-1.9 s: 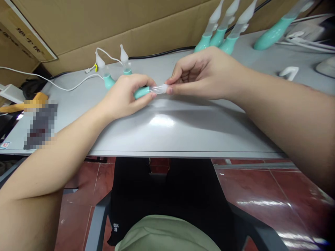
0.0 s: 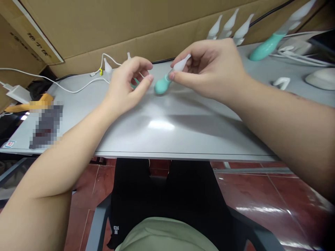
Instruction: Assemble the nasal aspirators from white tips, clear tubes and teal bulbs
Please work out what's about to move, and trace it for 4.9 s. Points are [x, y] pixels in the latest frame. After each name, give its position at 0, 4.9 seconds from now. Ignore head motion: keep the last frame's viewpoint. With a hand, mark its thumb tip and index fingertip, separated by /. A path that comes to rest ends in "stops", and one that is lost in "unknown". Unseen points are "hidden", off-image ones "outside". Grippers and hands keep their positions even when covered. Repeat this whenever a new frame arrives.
teal bulb with clear tube: [162, 86] [149, 81]
white aspirator tip: [181, 64] [158, 55]
left hand: [156, 75]/[152, 71] [116, 80]/[115, 83]

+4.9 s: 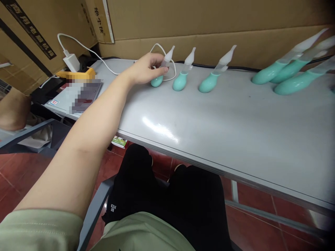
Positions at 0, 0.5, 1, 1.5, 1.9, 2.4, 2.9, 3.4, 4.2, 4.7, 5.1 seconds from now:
teal bulb: [157, 80] [168, 70] [177, 69] [175, 78] [178, 77] [170, 71] [162, 72] stops
white aspirator tip: [169, 55] [188, 39] [193, 69] [193, 72] [191, 76] [188, 81] [188, 76] [190, 68] [175, 75] [153, 103] [153, 106]
clear tube: [164, 66] [176, 54] [178, 72] [176, 79] [175, 80] [171, 90] [173, 88] [176, 76] [162, 82] [158, 78] [160, 78]
left hand: [165, 71]/[163, 74] [183, 66]/[175, 66] [177, 86]/[172, 81] [176, 91]/[163, 88] [174, 89]/[163, 89] [170, 76]/[166, 70] [176, 57]/[163, 58] [179, 83]/[174, 83] [163, 93]/[161, 84] [159, 91]/[158, 80] [163, 90]/[160, 80]

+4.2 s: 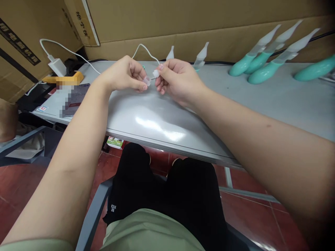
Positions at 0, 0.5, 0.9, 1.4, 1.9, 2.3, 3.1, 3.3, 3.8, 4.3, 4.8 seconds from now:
white aspirator tip: [156, 73] [140, 102] stops
clear tube: [147, 81] [142, 78] [144, 78] [146, 79] [147, 83] [147, 83] [146, 82] [147, 83] [146, 82] [145, 82] [139, 80]
small clear valve: hidden [145, 80] [148, 78] [149, 79] [150, 81] [150, 80] [150, 80] [151, 81] [150, 80] [150, 82] [149, 89]
left hand: [149, 91]/[146, 83] [145, 89]/[143, 79] [148, 88]/[144, 79] [153, 88]/[145, 80] [155, 91]/[147, 83] [156, 88]/[146, 81] [155, 88]/[147, 81] [156, 88]/[148, 81] [155, 90]/[146, 81] [155, 92]/[147, 82] [148, 92]/[140, 81]
right hand: [142, 65]/[158, 76] [137, 104]/[139, 103] [145, 82]/[151, 81] [141, 80]/[151, 82] [135, 73]/[153, 83] [136, 70]/[153, 80] [136, 77]/[154, 83] [137, 77]/[154, 84] [137, 74]/[152, 82] [140, 84]/[153, 84] [146, 92]/[151, 89]

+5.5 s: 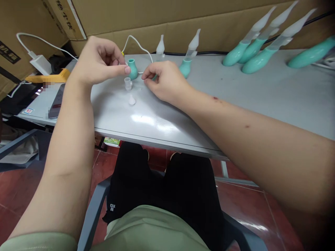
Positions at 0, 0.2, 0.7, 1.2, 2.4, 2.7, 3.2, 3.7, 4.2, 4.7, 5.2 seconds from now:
white aspirator tip: [132, 100] [132, 100] [137, 83] [142, 66] [143, 62] [143, 62] [142, 63] [133, 63] [129, 91] [128, 95] [128, 94]
small clear valve: [143, 78] [143, 77] [143, 75] [143, 72] hidden hidden hidden [144, 74] [139, 92] stops
left hand: [141, 72]/[125, 70] [142, 94]/[131, 84] [145, 84]/[133, 81] [149, 74]/[139, 68] [149, 69]/[134, 75] [151, 68]/[134, 74] [147, 70]/[133, 74] [133, 67]/[135, 61] [129, 90]/[127, 88] [127, 96]/[129, 91] [133, 82]/[128, 82]
right hand: [138, 81]/[143, 83] [139, 83]/[143, 84] [136, 71]/[141, 76] [131, 70]/[143, 68] [136, 67]/[147, 61] [134, 70]/[147, 67] [133, 70]/[147, 65] [136, 81]/[141, 77] [138, 95]/[137, 94] [138, 97]/[135, 95] [142, 91]/[140, 92]

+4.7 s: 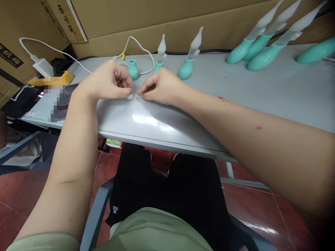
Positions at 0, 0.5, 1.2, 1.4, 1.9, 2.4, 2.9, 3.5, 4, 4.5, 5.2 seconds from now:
teal bulb: [158, 68] [158, 68] [158, 75] [160, 69] [162, 66] [162, 65] [164, 63] [161, 67] [159, 74] [164, 76] [164, 76]
white aspirator tip: [162, 46] [162, 46] [163, 45] [170, 37] [182, 28] [187, 30] [191, 29] [187, 29] [180, 42] [179, 42] [172, 53]
clear tube: [161, 57] [161, 57] [160, 57] [165, 51] [170, 44] [170, 49] [171, 46] [166, 51] [162, 62] [167, 58] [166, 61]
left hand: [129, 97]/[130, 93] [135, 83]/[129, 83] [158, 58]/[144, 62] [149, 73]/[154, 56] [175, 63]/[168, 64] [178, 66]/[169, 69] [184, 70]/[174, 69] [174, 67]/[158, 65] [156, 73]/[159, 65] [183, 69]/[169, 66] [179, 72]/[169, 68]
right hand: [140, 98]/[137, 96] [144, 92]/[142, 93] [151, 65]/[158, 60] [155, 59]/[166, 51] [165, 37]/[176, 45] [168, 35]/[171, 45] [174, 27]/[175, 40] [167, 37]/[174, 44] [163, 53]/[170, 46] [164, 44]/[171, 45] [155, 41]/[171, 55]

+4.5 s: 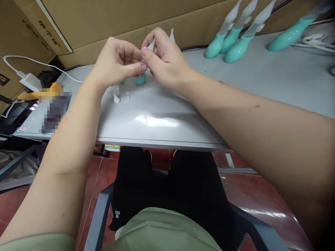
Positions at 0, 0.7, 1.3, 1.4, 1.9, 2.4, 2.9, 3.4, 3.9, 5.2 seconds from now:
white aspirator tip: [151, 47] [146, 57] [145, 57] [144, 55] [142, 91] [143, 99] stops
clear tube: [144, 61] [143, 65] [142, 65] [141, 63] [139, 70] [139, 72] [141, 70] stops
left hand: [157, 71]/[146, 69] [154, 74]/[147, 71] [151, 74]/[141, 73] [148, 74]/[140, 71] [146, 86]/[139, 72] [145, 87]/[139, 76] [151, 84]/[140, 74] [148, 83]/[140, 75] [149, 83]/[142, 74] [151, 84]/[143, 75]
right hand: [141, 49]/[145, 50] [130, 48]/[147, 59] [139, 45]/[148, 56] [140, 41]/[147, 52] [143, 87]/[142, 93] [140, 92]/[148, 91] [136, 73]/[147, 72] [133, 74]/[149, 73] [138, 73]/[150, 74] [139, 72]/[150, 76]

